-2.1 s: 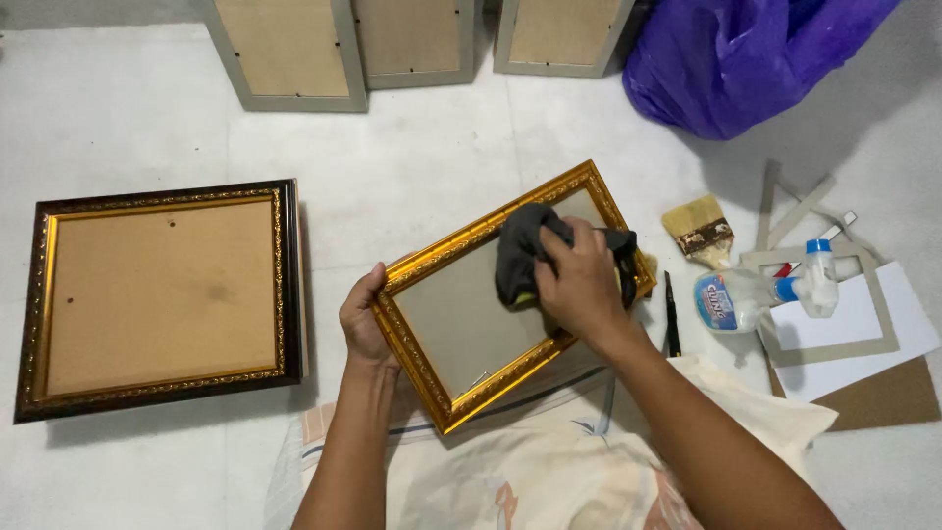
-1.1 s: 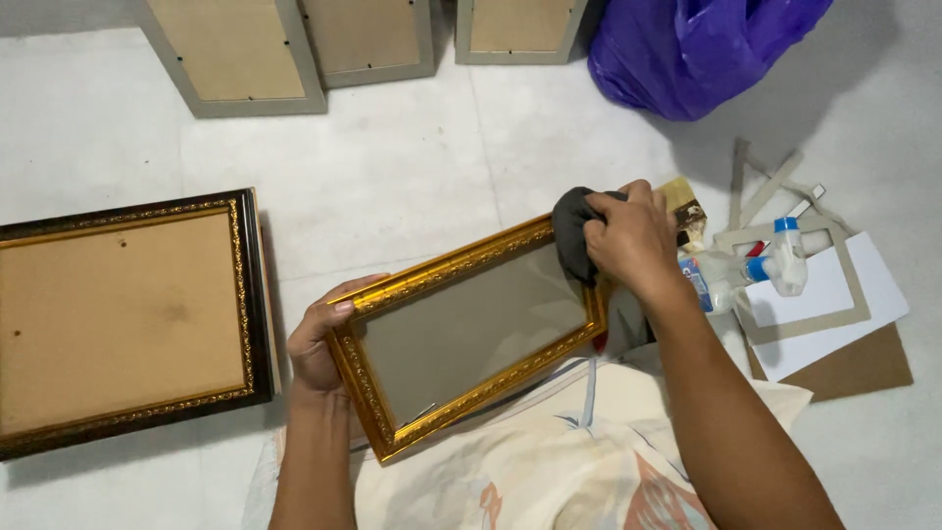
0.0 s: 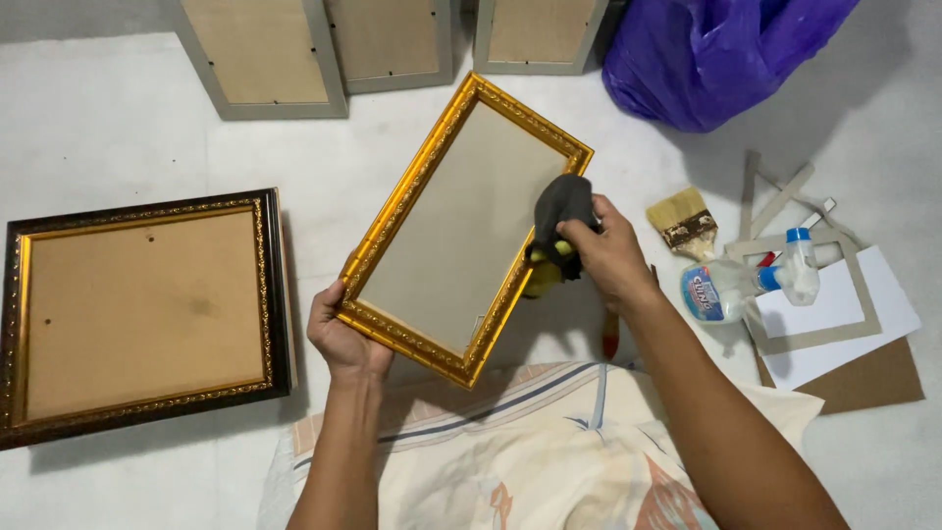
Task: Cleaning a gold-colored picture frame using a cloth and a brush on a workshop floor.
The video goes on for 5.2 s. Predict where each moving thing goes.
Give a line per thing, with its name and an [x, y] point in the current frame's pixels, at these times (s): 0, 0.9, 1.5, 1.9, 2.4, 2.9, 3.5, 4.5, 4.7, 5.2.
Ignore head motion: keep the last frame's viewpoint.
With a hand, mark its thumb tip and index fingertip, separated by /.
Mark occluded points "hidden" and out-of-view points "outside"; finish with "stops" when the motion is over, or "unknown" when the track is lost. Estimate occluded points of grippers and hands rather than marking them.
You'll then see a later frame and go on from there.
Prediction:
gold picture frame: [465, 228] [425, 206] [466, 218] [387, 236] [359, 232] [348, 235] [414, 256] [509, 339] [496, 338] [476, 323]
dark grey and yellow cloth: [558, 230] [511, 323] [570, 244] [561, 254] [515, 244] [463, 331] [516, 249] [517, 243] [526, 234] [478, 319]
left hand: [331, 284]/[351, 260] [300, 285]/[315, 265] [383, 299]/[394, 272] [328, 262]/[346, 248] [305, 259]/[330, 244] [290, 259]/[313, 246] [370, 254]/[377, 258] [460, 299]/[461, 331] [450, 301]/[445, 323] [414, 272]/[416, 304]
right hand: [562, 225]/[565, 204] [506, 280]/[507, 295] [554, 267]/[550, 240] [560, 217]/[569, 214] [540, 259]/[524, 236] [495, 354]/[474, 335] [523, 274]/[527, 242] [491, 276]/[493, 239] [518, 261]/[518, 227] [451, 380]/[438, 349]

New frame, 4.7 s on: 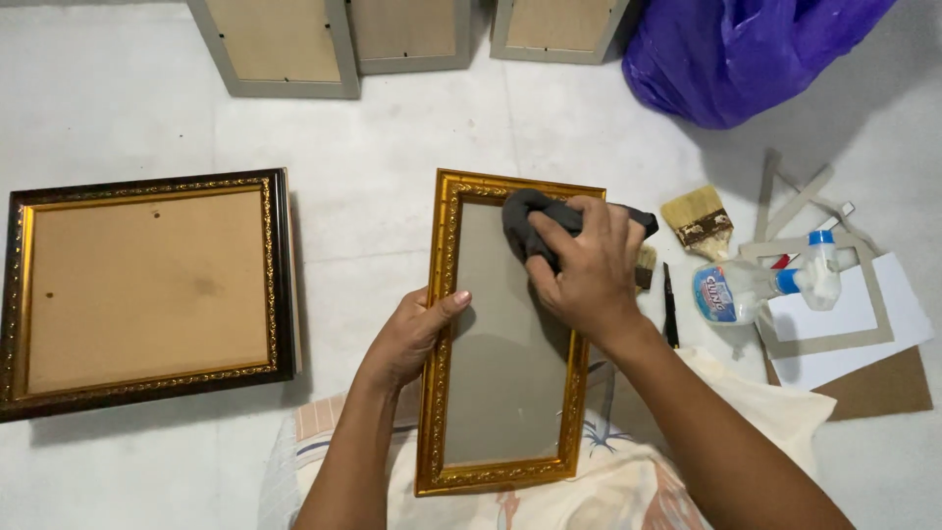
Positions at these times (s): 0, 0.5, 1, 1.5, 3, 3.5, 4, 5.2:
gold picture frame: [509, 333] [489, 316] [424, 272] [413, 237] [453, 211] [486, 280] [478, 281] [466, 288]
dark grey and yellow cloth: [552, 228] [497, 315] [578, 246] [589, 157] stops
paintbrush with red-tipped handle: [642, 274] [642, 274] [642, 274] [622, 301] [655, 206] [650, 202] [598, 212] [507, 273]
left hand: [464, 293]/[457, 316] [427, 263]/[428, 295] [372, 246]/[377, 262] [384, 260]/[377, 256] [245, 276]/[293, 222] [357, 277]/[364, 274] [392, 267]/[380, 271] [374, 236]/[390, 278]
right hand: [534, 254]/[536, 220] [463, 375]/[449, 342] [578, 241]/[582, 218] [593, 303]/[626, 266] [618, 205]/[616, 204] [619, 213]/[619, 210] [619, 225]/[618, 194] [553, 259]/[533, 241]

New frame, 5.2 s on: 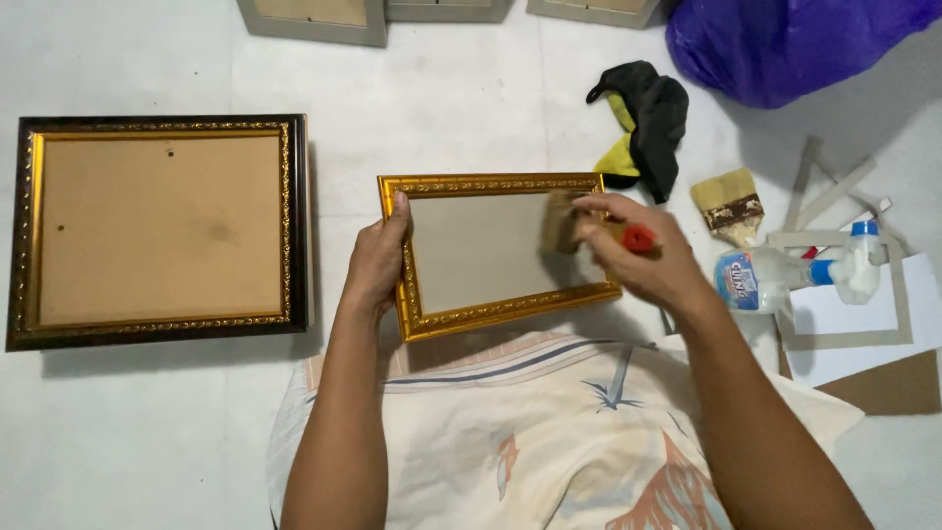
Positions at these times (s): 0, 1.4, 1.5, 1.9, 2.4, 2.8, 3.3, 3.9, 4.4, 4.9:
gold picture frame: [497, 253] [510, 251] [505, 251] [508, 252] [505, 253] [507, 250] [507, 249] [508, 248] [516, 251] [522, 253]
paintbrush with red-tipped handle: [593, 228] [501, 247] [533, 219] [566, 210] [607, 202] [566, 262] [515, 277] [540, 263] [533, 239] [606, 182]
left hand: [406, 191]/[417, 238] [407, 193]/[434, 231] [407, 197]/[425, 238] [405, 188]/[435, 238] [400, 193]/[433, 227] [395, 192]/[432, 226] [398, 190]/[431, 229] [406, 191]/[429, 233] [409, 192]/[428, 244] [455, 230]/[435, 251]
right hand: [594, 229]/[573, 209] [508, 262]/[504, 239] [541, 230]/[541, 211] [568, 222]/[564, 200] [607, 205]/[604, 189] [572, 261]/[568, 256] [524, 283]/[518, 264] [546, 261]/[541, 245] [538, 244]/[531, 224] [626, 178]/[616, 166]

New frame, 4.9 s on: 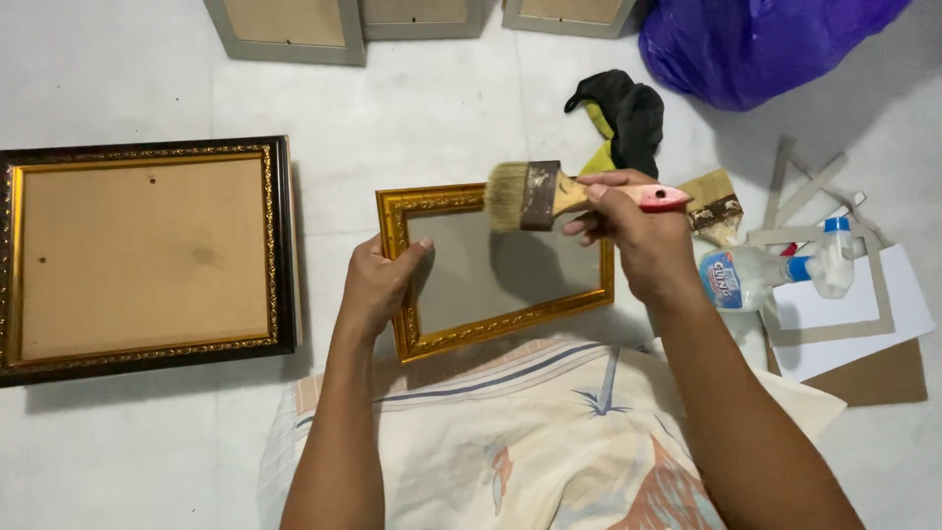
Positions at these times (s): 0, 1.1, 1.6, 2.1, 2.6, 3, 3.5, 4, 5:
paintbrush with red-tipped handle: [574, 196] [655, 258] [640, 192] [531, 311] [462, 325] [496, 235] [663, 199] [634, 241] [460, 282]
left hand: [431, 247]/[413, 269] [427, 251]/[415, 266] [421, 250]/[410, 264] [419, 240]/[412, 241] [345, 212]/[399, 212] [427, 245]/[441, 236] [422, 273]/[419, 257] [415, 267]/[408, 253] [351, 221]/[422, 227]
right hand: [593, 192]/[583, 179] [658, 243]/[671, 261] [644, 189]/[643, 176] [531, 316]/[539, 304] [467, 333]/[455, 318] [499, 244]/[498, 222] [673, 201]/[665, 194] [636, 237]/[636, 244] [471, 294]/[461, 278]

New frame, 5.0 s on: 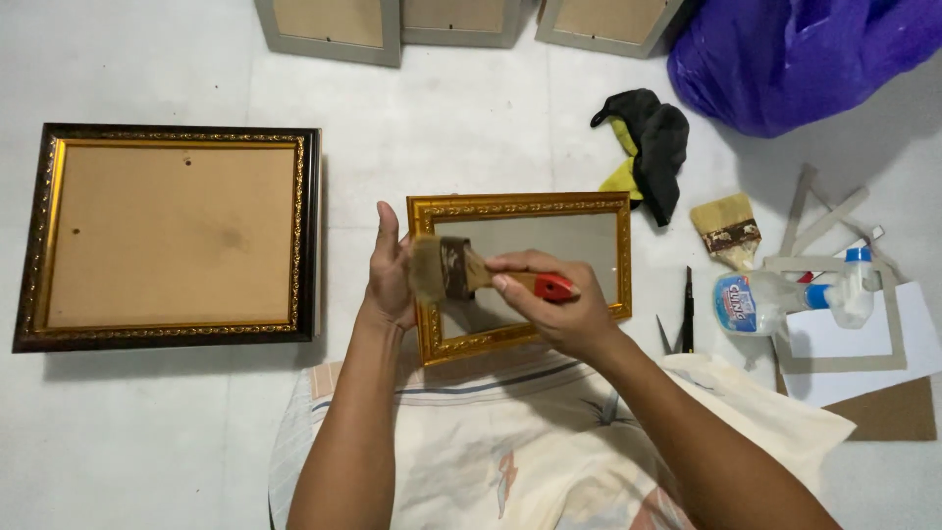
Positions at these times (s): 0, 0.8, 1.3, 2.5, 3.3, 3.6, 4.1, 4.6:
gold picture frame: [521, 272] [523, 277] [509, 257] [514, 248] [496, 247] [485, 249] [480, 269] [478, 259]
paintbrush with red-tipped handle: [486, 275] [702, 209] hidden hidden hidden [656, 251] stops
left hand: [384, 210]/[448, 222] [436, 282]/[434, 260] [423, 255]/[413, 235] [332, 222]/[329, 206] [398, 235]/[364, 221] [377, 254]/[363, 217] [396, 243]/[366, 235] [397, 241]/[360, 239]
right hand: [498, 286]/[489, 271] [704, 210]/[697, 203] [688, 245]/[682, 250] [657, 218]/[640, 187] [606, 229]/[605, 245] [588, 255]/[589, 251] [561, 277]/[601, 267] [578, 261]/[593, 263]

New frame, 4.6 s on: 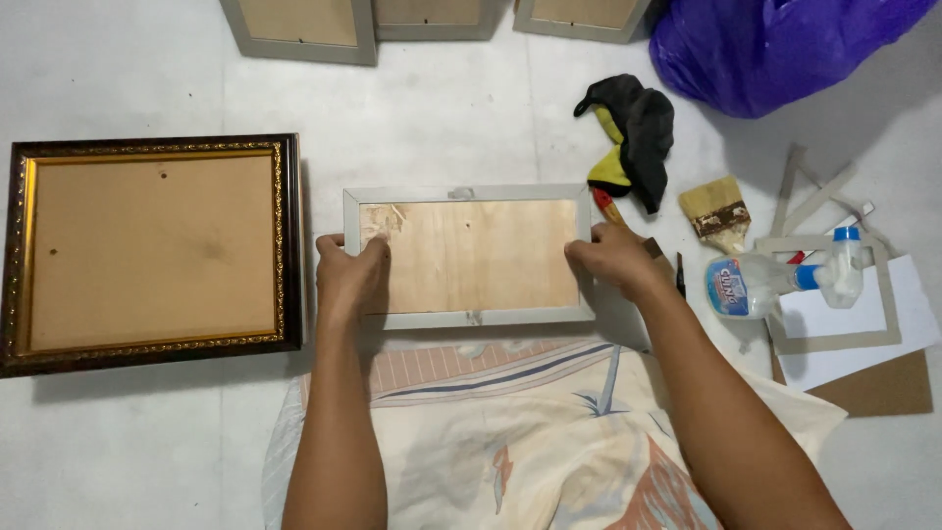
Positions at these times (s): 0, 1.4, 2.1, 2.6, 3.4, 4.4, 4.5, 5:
gold picture frame: [468, 256] [491, 271] [489, 250] [501, 236] [504, 208] [491, 259] stops
left hand: [384, 242]/[347, 242] [393, 270]/[375, 274] [377, 234]/[373, 246] [362, 214]/[354, 211] [319, 209]/[379, 263] [416, 268]/[387, 304] [417, 268]/[385, 303] [406, 259]/[373, 291]
right hand: [570, 252]/[586, 253] [589, 252]/[603, 237] [598, 232]/[605, 215] [631, 191]/[635, 182] [676, 148]/[651, 208] [581, 254]/[607, 260] [583, 254]/[610, 259] [622, 256]/[645, 278]

